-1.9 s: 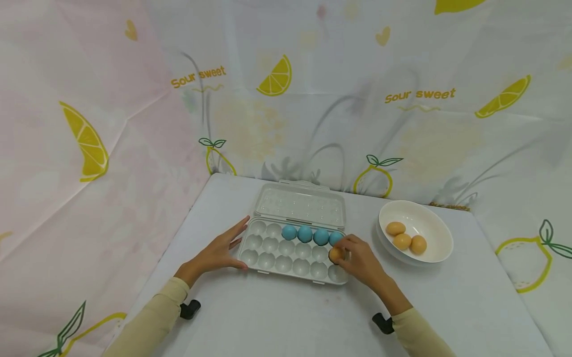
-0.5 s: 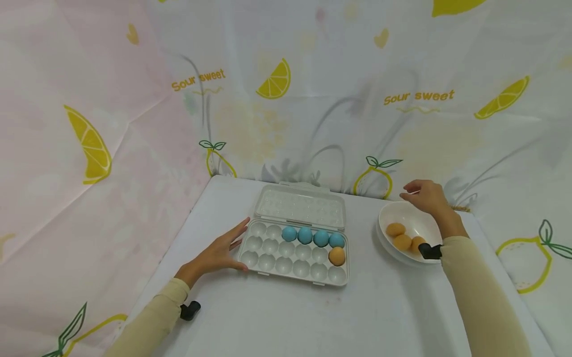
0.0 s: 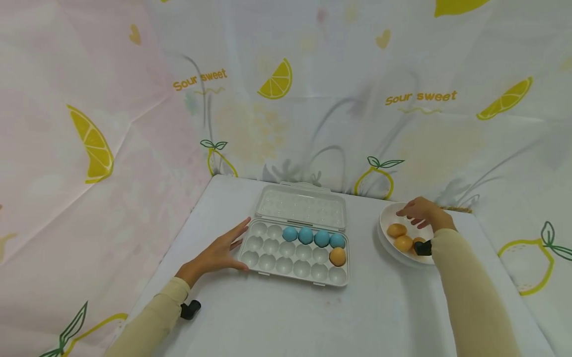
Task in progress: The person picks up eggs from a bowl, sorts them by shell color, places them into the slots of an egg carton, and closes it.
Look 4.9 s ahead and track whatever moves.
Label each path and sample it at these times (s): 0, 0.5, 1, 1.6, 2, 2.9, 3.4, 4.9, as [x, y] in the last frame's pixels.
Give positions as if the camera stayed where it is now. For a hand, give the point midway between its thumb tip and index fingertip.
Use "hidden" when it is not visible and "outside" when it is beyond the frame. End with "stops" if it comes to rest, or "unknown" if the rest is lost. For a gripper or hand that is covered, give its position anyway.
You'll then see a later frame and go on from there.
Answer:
brown egg: [397, 230] [396, 231] [397, 234] [400, 221] [392, 207] [348, 218] [334, 235] [320, 253]
right hand: [397, 214] [397, 225] [394, 228] [396, 213] [387, 202] [343, 215] [327, 234] [312, 255]

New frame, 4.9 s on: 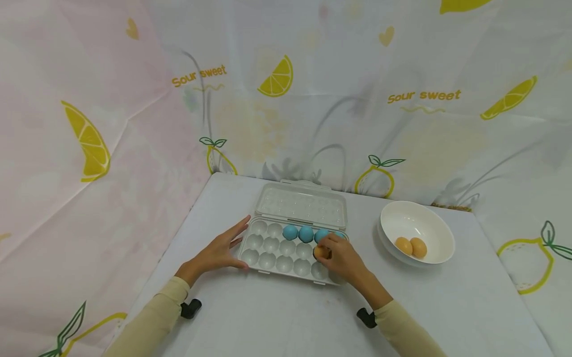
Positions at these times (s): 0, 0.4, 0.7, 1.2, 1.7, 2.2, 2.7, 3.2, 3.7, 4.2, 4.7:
brown egg: [418, 248] [418, 248] [418, 248] [418, 248] [418, 248] [418, 248] [419, 250] [419, 250] [415, 232] [394, 212] [356, 214]
right hand: [313, 255] [314, 254] [327, 239] [372, 211] [399, 216] [409, 231] [412, 242] [410, 244] [406, 228] [388, 209] [349, 213]

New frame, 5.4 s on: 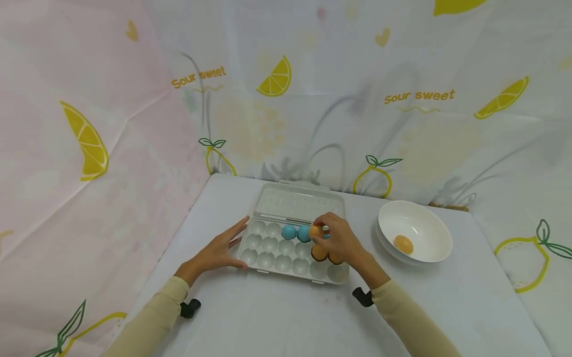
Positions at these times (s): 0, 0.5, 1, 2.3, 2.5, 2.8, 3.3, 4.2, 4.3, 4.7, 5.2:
brown egg: [316, 232] [305, 243] [302, 248] stops
brown egg: [403, 244] [403, 244] [403, 244] [403, 244] [403, 244] [403, 244] [403, 244] [403, 246] [403, 246] [406, 240] [398, 220]
right hand: [308, 233] [297, 244] [295, 250] [345, 214] [364, 208] [384, 208] [395, 221] [396, 243] [396, 244] [397, 236] [391, 218]

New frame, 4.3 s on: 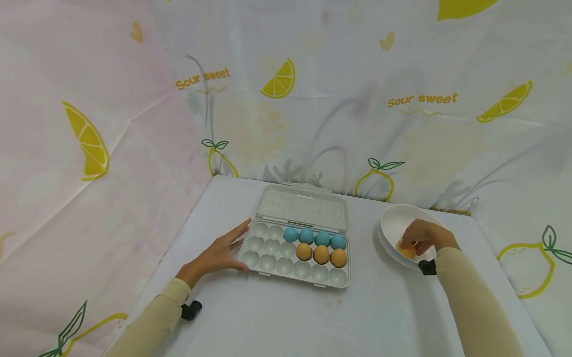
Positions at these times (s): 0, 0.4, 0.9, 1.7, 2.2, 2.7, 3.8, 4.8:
brown egg: [407, 249] [410, 242] [401, 222] [342, 218] [311, 230] [293, 241] [286, 250] [288, 249]
right hand: [399, 247] [400, 239] [394, 221] [333, 219] [303, 231] [283, 243] [278, 251] [291, 239]

